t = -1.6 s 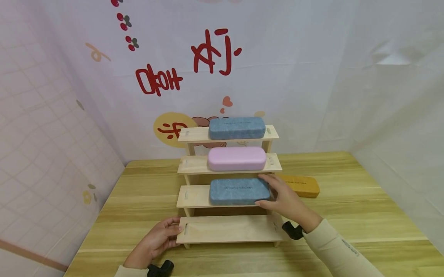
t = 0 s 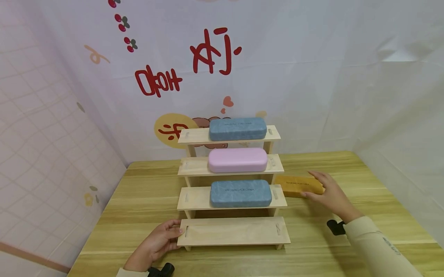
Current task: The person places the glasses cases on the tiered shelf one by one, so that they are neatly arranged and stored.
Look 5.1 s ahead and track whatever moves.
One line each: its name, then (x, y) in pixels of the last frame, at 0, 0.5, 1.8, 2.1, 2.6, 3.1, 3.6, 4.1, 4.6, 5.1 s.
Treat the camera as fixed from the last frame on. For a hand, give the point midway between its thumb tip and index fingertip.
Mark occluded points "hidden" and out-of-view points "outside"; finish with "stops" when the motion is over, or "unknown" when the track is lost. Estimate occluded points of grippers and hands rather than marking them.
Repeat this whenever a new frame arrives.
mustard yellow glasses case: (298, 186) (298, 186) (296, 186) (297, 187) (301, 188) (308, 189) (314, 188) (323, 192) (324, 203) (314, 214)
right hand: (307, 184) (310, 184) (309, 187) (309, 189) (314, 190) (322, 191) (330, 191) (341, 196) (342, 208) (332, 218)

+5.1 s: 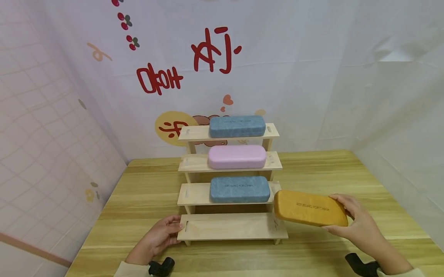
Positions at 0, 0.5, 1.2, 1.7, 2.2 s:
mustard yellow glasses case: (311, 209) (290, 217) (264, 223) (251, 225) (243, 224)
right hand: (328, 213) (307, 220) (277, 225) (264, 227) (256, 227)

